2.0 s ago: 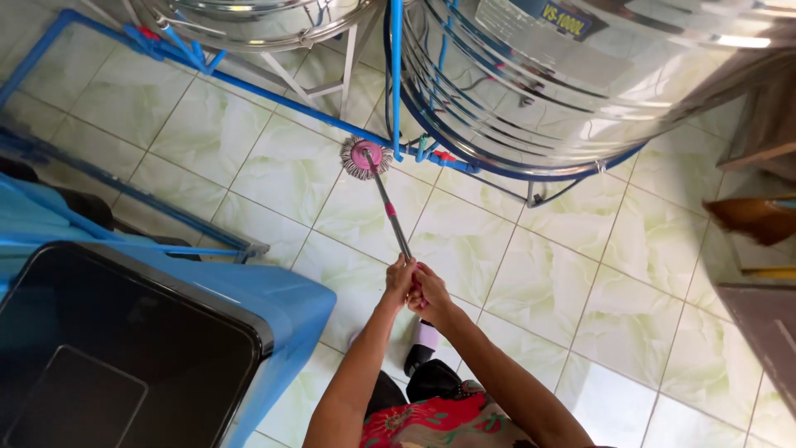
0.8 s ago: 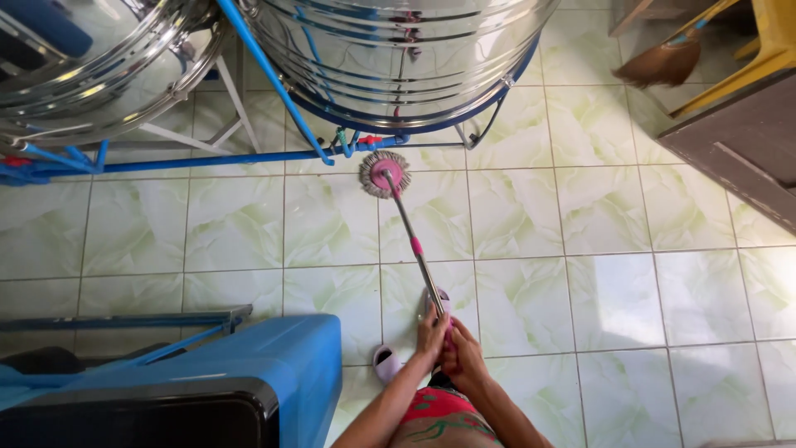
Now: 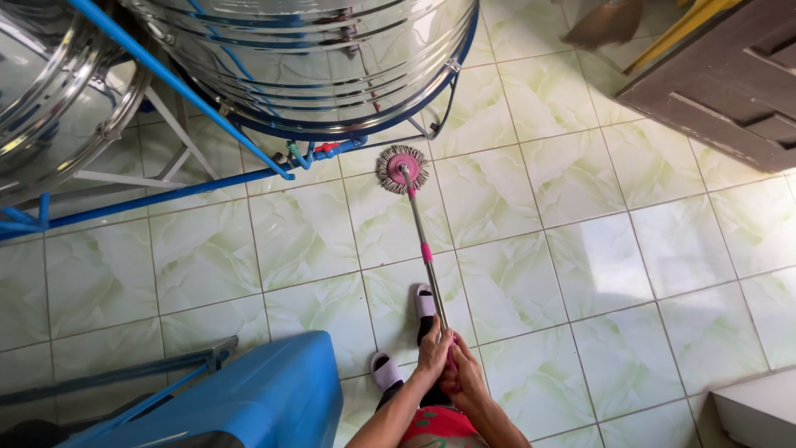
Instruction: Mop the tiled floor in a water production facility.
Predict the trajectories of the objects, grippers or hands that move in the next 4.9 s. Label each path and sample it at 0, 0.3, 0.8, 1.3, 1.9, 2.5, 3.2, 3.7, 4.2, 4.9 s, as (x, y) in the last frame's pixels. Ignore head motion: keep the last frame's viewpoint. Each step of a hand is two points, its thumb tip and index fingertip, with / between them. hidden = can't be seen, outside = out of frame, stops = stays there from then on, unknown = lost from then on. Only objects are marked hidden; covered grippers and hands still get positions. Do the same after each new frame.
pink spin mop: (425, 253) (420, 214) (458, 257) (483, 263) (533, 325) (541, 378) (523, 407) (468, 343) (506, 430) outside
left hand: (450, 328)/(434, 313) (439, 279)/(424, 267) (480, 329)/(464, 313) (486, 314)/(480, 313) (557, 395)/(532, 376) (587, 433)/(592, 439) outside/(563, 445) (511, 387)/(487, 376) outside outside
right hand: (454, 344)/(450, 330) (439, 290)/(437, 277) (486, 348)/(481, 334) (488, 335)/(487, 324) (578, 423)/(566, 406) outside outside (541, 412)/(523, 399) outside outside

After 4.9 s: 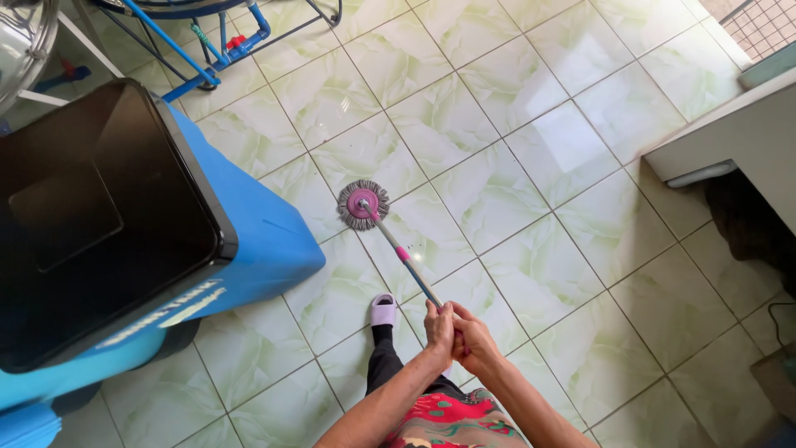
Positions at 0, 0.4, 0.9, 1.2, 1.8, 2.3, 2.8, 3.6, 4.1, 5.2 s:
pink spin mop: (402, 253) (392, 165) (411, 197) (440, 257) (443, 215) (452, 175) (486, 258) (531, 302) (583, 267) (502, 312)
left hand: (445, 303)/(430, 301) (433, 206)/(415, 206) (445, 254)/(423, 247) (479, 323)/(455, 310) (469, 268)/(463, 269) (473, 233)/(462, 233) (486, 327)/(474, 309) (502, 362)/(497, 357) (552, 314)/(547, 312) (478, 366)/(475, 369)
right hand: (451, 317)/(447, 302) (437, 212)/(431, 204) (446, 260)/(441, 253) (481, 337)/(476, 327) (469, 279)/(464, 270) (473, 242)/(469, 232) (480, 337)/(482, 328) (494, 368)/(500, 356) (555, 317)/(553, 311) (472, 377)/(477, 367)

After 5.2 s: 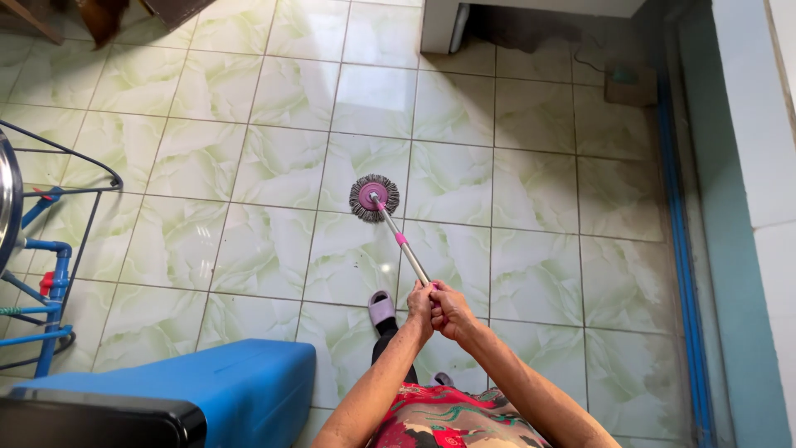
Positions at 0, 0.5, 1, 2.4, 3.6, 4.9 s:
pink spin mop: (400, 238) (397, 193) (404, 143) (421, 116) (409, 68) (458, 116)
left hand: (429, 283)/(429, 286) (422, 224)/(422, 227) (427, 176)/(426, 179) (420, 156)/(421, 159) (416, 119)/(415, 123) (457, 158)/(457, 160)
right hand: (432, 291)/(427, 283) (424, 227)/(423, 226) (428, 176)/(427, 174) (419, 160)/(419, 155) (418, 114)/(414, 111) (458, 158)/(455, 153)

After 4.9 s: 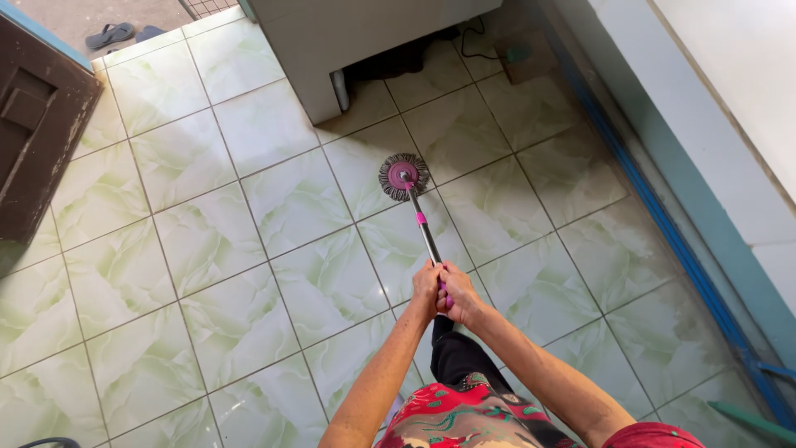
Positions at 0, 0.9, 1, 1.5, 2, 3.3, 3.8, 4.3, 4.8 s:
pink spin mop: (420, 218) (421, 187) (430, 198) (471, 201) (513, 156) (561, 91) (592, 147) (630, 89) (579, 128)
left hand: (439, 264)/(441, 268) (427, 246)/(423, 239) (431, 254)/(435, 255) (463, 261)/(466, 259) (499, 214)/(491, 204) (546, 156)/(540, 153) (569, 214)/(561, 206) (598, 147)/(594, 143) (559, 199)/(551, 191)
right hand: (442, 269)/(436, 267) (430, 248)/(425, 246) (433, 262)/(430, 259) (463, 267)/(460, 264) (504, 212)/(501, 212) (549, 164)/(548, 159) (571, 223)/(569, 216) (606, 146)/(601, 146) (573, 196)/(572, 189)

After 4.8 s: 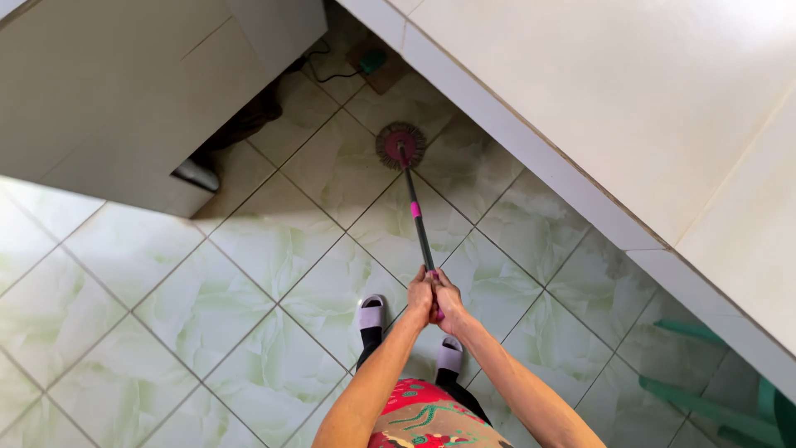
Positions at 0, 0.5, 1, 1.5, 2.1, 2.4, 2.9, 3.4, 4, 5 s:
pink spin mop: (415, 209) (392, 324) (340, 303) (300, 269) (271, 237) (271, 239) (267, 313) (218, 290) (195, 294) (146, 304)
left hand: (429, 276)/(423, 267) (441, 379)/(433, 370) (383, 342)/(379, 335) (349, 311)/(347, 302) (319, 263)/(317, 258) (315, 270)/(312, 267) (319, 331)/(324, 329) (269, 292)/(272, 294) (259, 304)/(254, 299) (172, 330)/(170, 323)
right hand: (435, 277)/(435, 265) (452, 384)/(445, 369) (388, 345)/(383, 335) (355, 312)/(351, 302) (318, 265)/(314, 263) (314, 272)/(310, 266) (325, 331)/(317, 325) (276, 294)/(268, 294) (253, 310)/(245, 308) (189, 320)/(186, 324)

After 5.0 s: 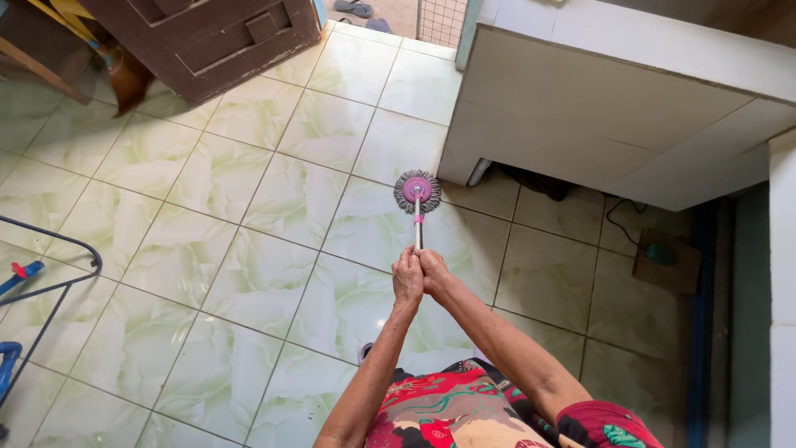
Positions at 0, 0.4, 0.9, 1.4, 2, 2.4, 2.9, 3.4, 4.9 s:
pink spin mop: (418, 218) (392, 221) (385, 170) (400, 116) (400, 153) (388, 201) (401, 164) (399, 118) (384, 93)
left hand: (414, 255)/(411, 245) (382, 257)/(386, 251) (372, 200)/(383, 201) (393, 143)/(400, 144) (392, 197)/(399, 197) (394, 240)/(387, 255) (412, 205)/(409, 211) (400, 165)/(402, 173) (392, 140)/(394, 151)
right hand: (415, 254)/(411, 254) (392, 257)/(390, 255) (388, 213)/(384, 212) (404, 162)/(401, 159) (400, 199)/(397, 196) (397, 243)/(397, 239) (414, 205)/(417, 197) (409, 167)/(414, 159) (388, 142)/(395, 132)

